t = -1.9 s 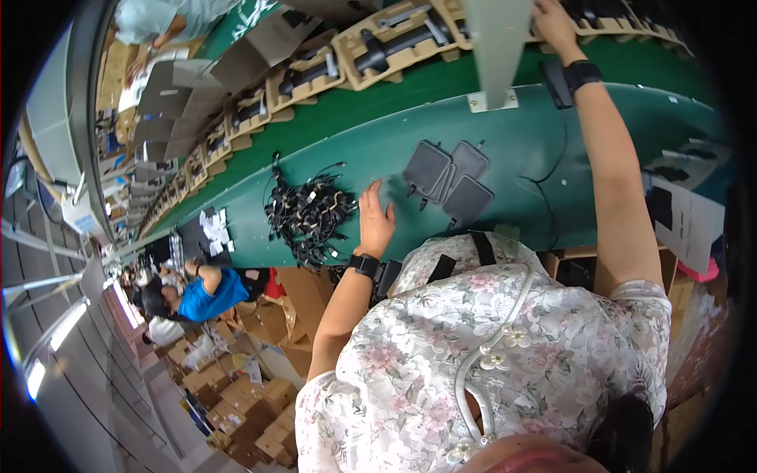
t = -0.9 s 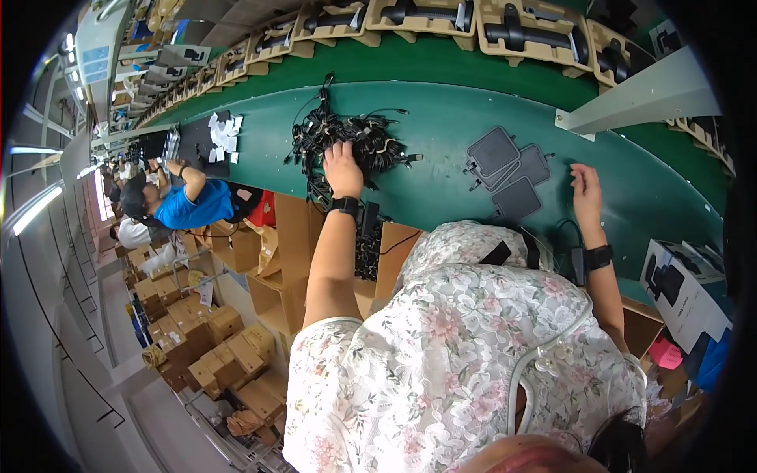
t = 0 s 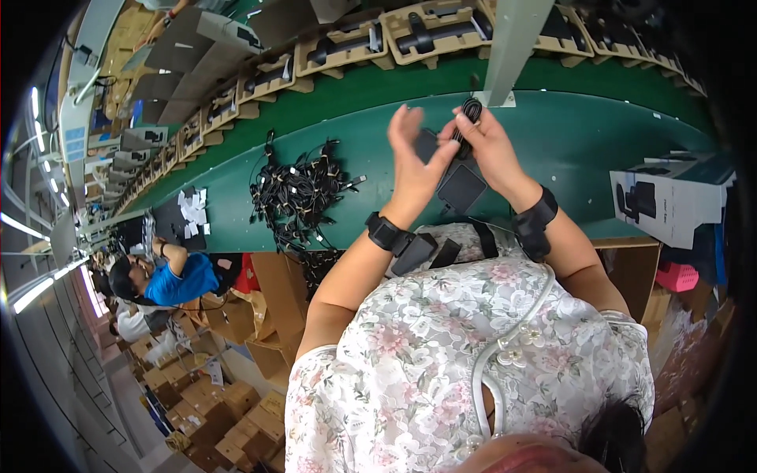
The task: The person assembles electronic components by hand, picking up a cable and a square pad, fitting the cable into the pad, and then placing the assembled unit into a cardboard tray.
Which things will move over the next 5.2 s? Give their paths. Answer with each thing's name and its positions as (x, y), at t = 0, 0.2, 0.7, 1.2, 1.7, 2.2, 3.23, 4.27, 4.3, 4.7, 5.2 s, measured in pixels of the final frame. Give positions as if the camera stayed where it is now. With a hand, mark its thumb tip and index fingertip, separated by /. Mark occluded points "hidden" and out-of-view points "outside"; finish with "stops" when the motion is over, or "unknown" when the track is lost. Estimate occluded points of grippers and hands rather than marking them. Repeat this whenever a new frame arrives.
dark gray square pad: (427, 144) (427, 144) (427, 144) (427, 144) (427, 144) (427, 144) (438, 169) (518, 18) (518, 18) hidden hidden
coiled black cable: (467, 123) (494, 119) (523, 146) (546, 28) hidden hidden hidden hidden hidden hidden hidden
left hand: (424, 131)/(417, 124) (480, 193)/(482, 195) (452, 185)/(457, 172) (427, 206)/(430, 194) (423, 212)/(426, 201) (411, 215)/(414, 205) (421, 178)/(415, 171) (407, 204)/(412, 204) (407, 205)/(411, 205) (389, 204)/(392, 205) (327, 185)/(320, 179)
right hand: (459, 119)/(449, 111) (500, 112)/(477, 104) (524, 161)/(524, 136) (545, 20)/(550, 15) (541, 22)/(544, 25) (530, 15)/(535, 9) (513, 134)/(510, 125) (529, 21)/(535, 11) (530, 22)/(536, 13) (561, 29)/(560, 19) (583, 40)/(578, 32)

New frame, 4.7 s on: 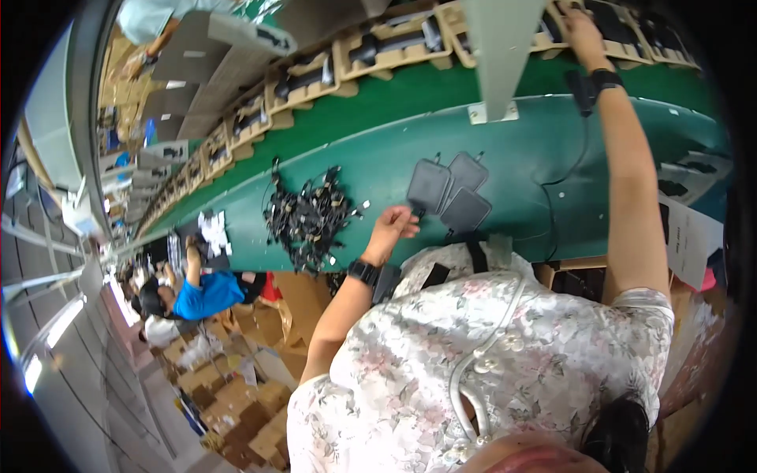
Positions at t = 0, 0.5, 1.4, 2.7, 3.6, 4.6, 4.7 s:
coiled black cable: hidden hidden (439, 140) (523, 145) hidden hidden hidden
coiled black cable: hidden hidden (427, 170) (441, 171) (441, 171) (401, 187) (419, 196)
left hand: (406, 212)/(410, 211) (347, 196)/(340, 190) (426, 171)/(419, 154) (455, 195)/(467, 188) (417, 199)/(421, 192) (410, 189)/(391, 182) (426, 203)/(406, 193)
right hand: (561, 17)/(559, 6) (587, 26)/(581, 17) (447, 161)/(443, 143) (533, 155)/(535, 144) (511, 13)/(508, 4) (554, 47)/(548, 33) (555, 44)/(550, 29)

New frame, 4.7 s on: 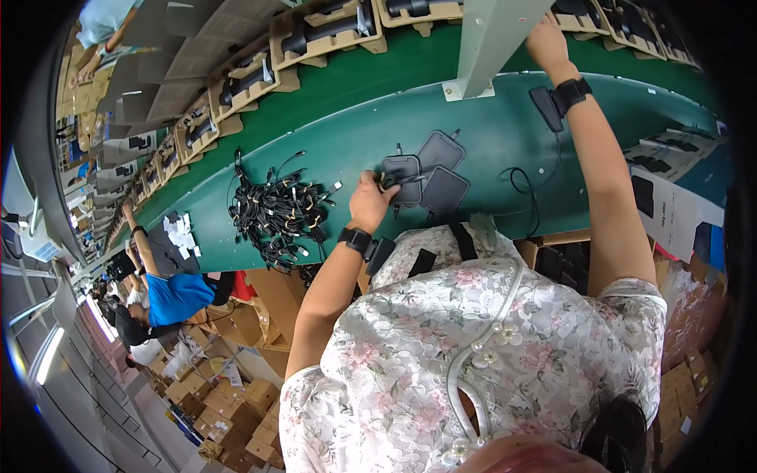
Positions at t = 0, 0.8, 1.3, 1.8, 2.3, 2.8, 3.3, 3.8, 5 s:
dark gray square pad: (402, 177) (489, 106) (534, 71) outside outside outside stops
coiled black cable: (387, 180) (409, 164) (384, 166) (387, 195) (382, 176) (398, 164) (463, 137) (438, 223) hidden
left hand: (393, 188)/(372, 179) (389, 163)/(398, 150) (381, 167)/(366, 161) (385, 206)/(372, 199) (379, 189)/(370, 178) (385, 179)/(382, 166) (421, 137)/(414, 115) (430, 178)/(436, 192) (352, 195)/(358, 193)
right hand: (525, 24)/(520, 10) (432, 162)/(419, 144) (538, 74)/(541, 71) outside outside outside (449, 152)/(448, 145) (438, 200)/(422, 174) outside

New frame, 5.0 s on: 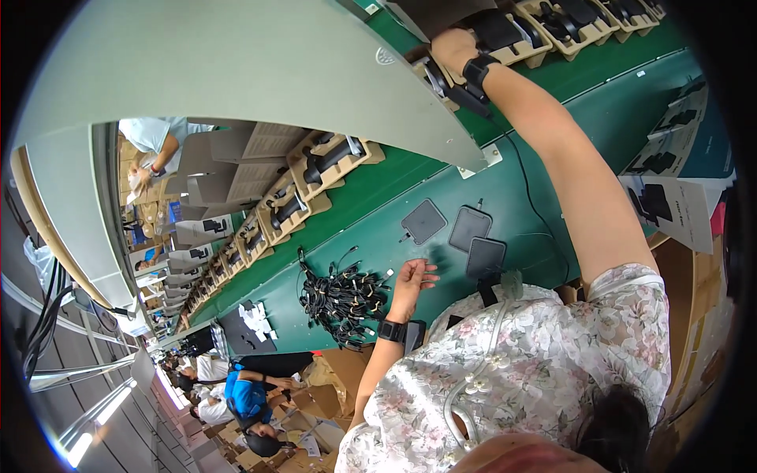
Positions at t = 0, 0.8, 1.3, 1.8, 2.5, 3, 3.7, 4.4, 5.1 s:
dark gray square pad: (423, 221) (423, 221) (414, 223) (442, 249) (430, 63) hidden hidden hidden hidden
coiled black cable: hidden hidden hidden hidden hidden hidden hidden (384, 249) (446, 249)
left hand: (421, 264)/(427, 262) (411, 252)/(411, 248) (417, 242)/(393, 213) (437, 242)/(447, 240) (423, 263)/(424, 262) (393, 271)/(388, 269) (344, 278)/(337, 272) (378, 252)/(386, 244) (426, 230)/(438, 226)
right hand: (439, 43)/(441, 43) (449, 48)/(455, 45) (486, 63)/(494, 57) (453, 245)/(439, 234) (432, 45)/(441, 46) (434, 44)/(437, 37) (512, 103)/(511, 95) (387, 252)/(386, 242) (459, 250)/(448, 236)

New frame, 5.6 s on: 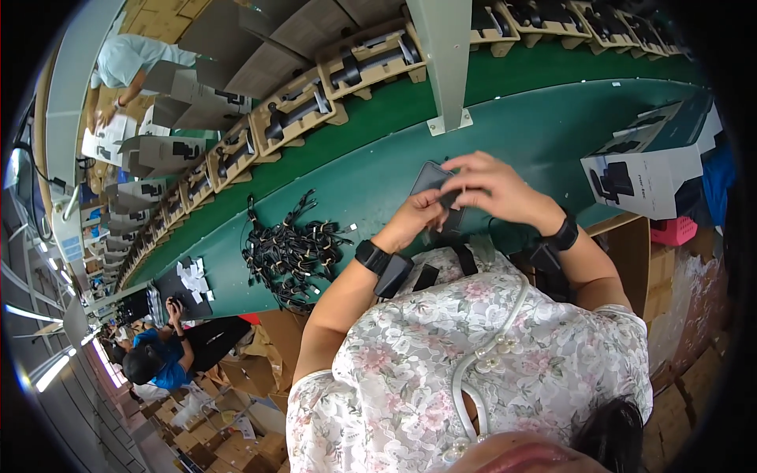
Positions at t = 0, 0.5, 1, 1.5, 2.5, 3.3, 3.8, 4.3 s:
dark gray square pad: (437, 225) (437, 225) (437, 225) (437, 225) (443, 205) (502, 12) (483, 2) (494, 2)
coiled black cable: (450, 197) (514, 60) (474, 3) hidden hidden hidden hidden hidden
left hand: (446, 203)/(454, 206) (425, 207)/(426, 196) (423, 210)/(408, 192) (469, 210)/(442, 183) (439, 201)/(426, 191) (414, 205)/(408, 195) (374, 227)/(368, 222) (320, 220)/(314, 214)
right hand: (463, 185)/(454, 161) (516, 67)/(516, 53) (467, 1)/outside outside (506, 147)/(506, 145) (525, 21)/(526, 25) outside (579, 70)/(581, 74)

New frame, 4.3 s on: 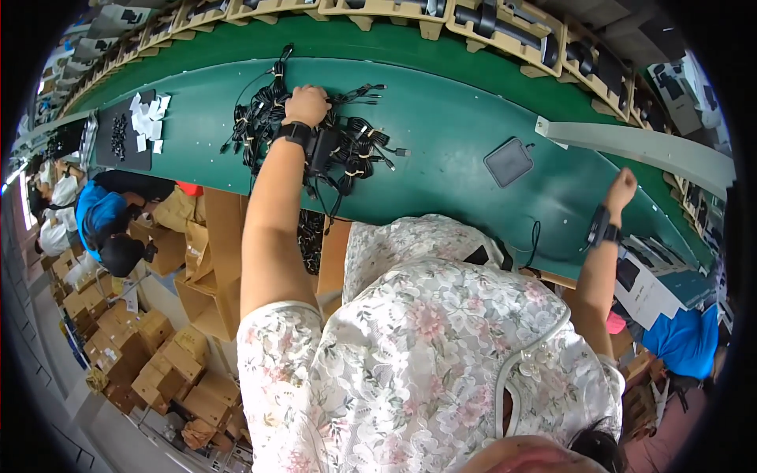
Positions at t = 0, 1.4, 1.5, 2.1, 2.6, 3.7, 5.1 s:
dark gray square pad: (509, 162) (509, 162) (509, 162) (509, 162) (509, 162) (516, 163) (600, 67)
coiled black cable: hidden (571, 154) (563, 155) (626, 147) (620, 73) hidden hidden
left hand: (321, 100)/(319, 91) (510, 197)/(508, 203) (505, 193)/(503, 201) (490, 172)/(491, 161) (457, 178)/(451, 165) (501, 161)/(504, 149) (349, 138)/(348, 125)
right hand: (622, 163)/(620, 165) (577, 151)/(560, 145) (577, 153)/(562, 148) (620, 142)/(621, 137) (615, 59)/(619, 57) (599, 164)/(599, 164) (603, 71)/(612, 62)

